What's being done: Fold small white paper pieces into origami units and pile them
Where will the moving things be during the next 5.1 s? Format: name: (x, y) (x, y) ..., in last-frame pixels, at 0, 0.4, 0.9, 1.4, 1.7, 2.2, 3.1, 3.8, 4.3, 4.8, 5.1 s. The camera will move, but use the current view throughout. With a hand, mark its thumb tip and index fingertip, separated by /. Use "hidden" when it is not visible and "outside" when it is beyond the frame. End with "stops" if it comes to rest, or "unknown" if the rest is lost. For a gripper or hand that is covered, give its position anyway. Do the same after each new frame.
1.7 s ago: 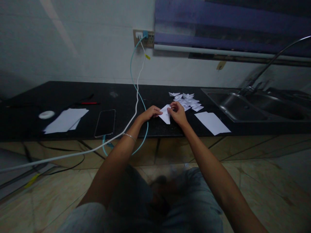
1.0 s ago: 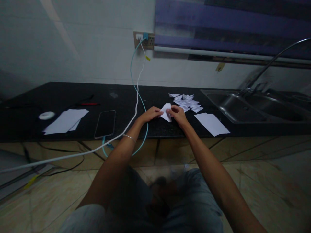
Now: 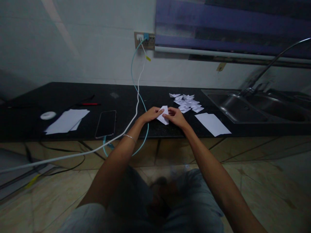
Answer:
white folded paper piece: (163, 115) (165, 113) (164, 112) (164, 112) (163, 110) (164, 106) (163, 108) (165, 112) stops
left hand: (165, 111)/(164, 117) (166, 113)/(165, 115) (165, 114)/(165, 114) (165, 114)/(161, 118) (163, 112)/(162, 115) (164, 108)/(162, 113) (163, 109)/(160, 101) (165, 112)/(162, 110) (166, 115)/(163, 114) stops
right hand: (164, 115)/(163, 113) (164, 114)/(165, 112) (166, 113)/(167, 108) (166, 112)/(168, 109) (165, 113)/(168, 108) (167, 111)/(170, 109) (167, 111)/(167, 111) (168, 111)/(169, 110) (166, 114)/(166, 112) stops

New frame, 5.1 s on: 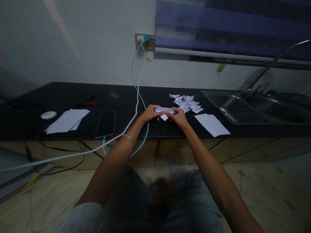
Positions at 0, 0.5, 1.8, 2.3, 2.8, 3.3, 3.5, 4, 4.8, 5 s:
left hand: (166, 113)/(164, 113) (166, 113)/(165, 111) (162, 108)/(164, 106) (165, 112)/(164, 112) (165, 113)/(165, 112) (166, 113)/(164, 114) (166, 113)/(164, 114) (166, 114)/(164, 115) (164, 109)/(158, 116) (164, 109)/(157, 117)
right hand: (166, 113)/(167, 112) (166, 113)/(167, 111) (168, 112)/(167, 109) (169, 114)/(165, 111) (171, 112)/(171, 102) (167, 111)/(167, 110) (168, 111)/(167, 109) (167, 113)/(167, 110) (173, 106)/(170, 109) (174, 105)/(171, 110)

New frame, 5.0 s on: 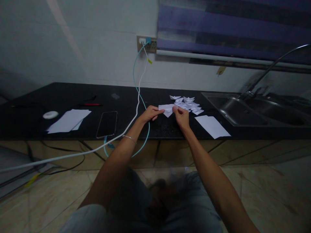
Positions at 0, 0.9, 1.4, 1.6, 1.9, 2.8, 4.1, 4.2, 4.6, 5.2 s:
left hand: (165, 111)/(158, 118) (163, 107)/(165, 108) (164, 108)/(165, 108) (163, 107)/(165, 109) (165, 109)/(166, 110) (163, 106)/(165, 110) (168, 113)/(165, 119) (167, 113)/(165, 119) (167, 114)/(164, 119) (168, 118)/(167, 120)
right hand: (175, 107)/(172, 111) (173, 107)/(171, 107) (171, 110)/(169, 108) (170, 110)/(168, 108) (171, 110)/(169, 110) (171, 110)/(169, 111) (170, 110)/(170, 106) (169, 111)/(171, 104) (169, 111)/(169, 111) (168, 112)/(168, 112)

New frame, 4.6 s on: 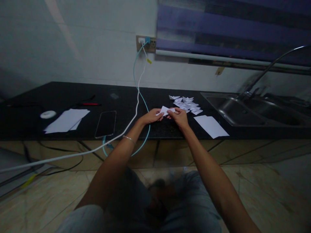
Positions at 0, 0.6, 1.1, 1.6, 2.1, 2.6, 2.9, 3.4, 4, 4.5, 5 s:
left hand: (166, 114)/(163, 119) (167, 118)/(166, 120) (168, 115)/(165, 120) (167, 114)/(164, 120) (167, 113)/(163, 120) (167, 112)/(166, 119) (166, 114)/(162, 120) (164, 109)/(166, 116) (160, 102)/(163, 114) (165, 113)/(167, 113) (166, 115)/(169, 115)

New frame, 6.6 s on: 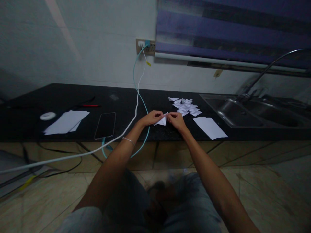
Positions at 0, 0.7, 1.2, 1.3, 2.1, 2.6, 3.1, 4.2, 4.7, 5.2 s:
white folded paper piece: (162, 120) (162, 112) (162, 114) (162, 115) (165, 116) (163, 112) (162, 110) (164, 117) stops
left hand: (165, 116)/(163, 120) (163, 111)/(161, 114) (164, 115)/(162, 118) (164, 115)/(162, 118) (166, 116)/(164, 118) (163, 111)/(161, 113) (162, 113)/(164, 108) (166, 116)/(166, 116) (166, 114)/(166, 119) (165, 113)/(163, 119)

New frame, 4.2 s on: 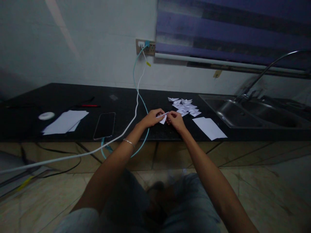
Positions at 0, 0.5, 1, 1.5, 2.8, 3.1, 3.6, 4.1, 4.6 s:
left hand: (165, 117)/(165, 116) (165, 115)/(165, 119) (165, 114)/(162, 119) (164, 115)/(163, 118) (166, 119)/(162, 123) stops
right hand: (167, 114)/(167, 117) (166, 115)/(166, 119) (167, 113)/(168, 115) (167, 114)/(168, 114) (168, 113)/(168, 118) (168, 113)/(169, 118) (172, 111)/(173, 117) (171, 111)/(172, 117) (168, 113)/(166, 116)

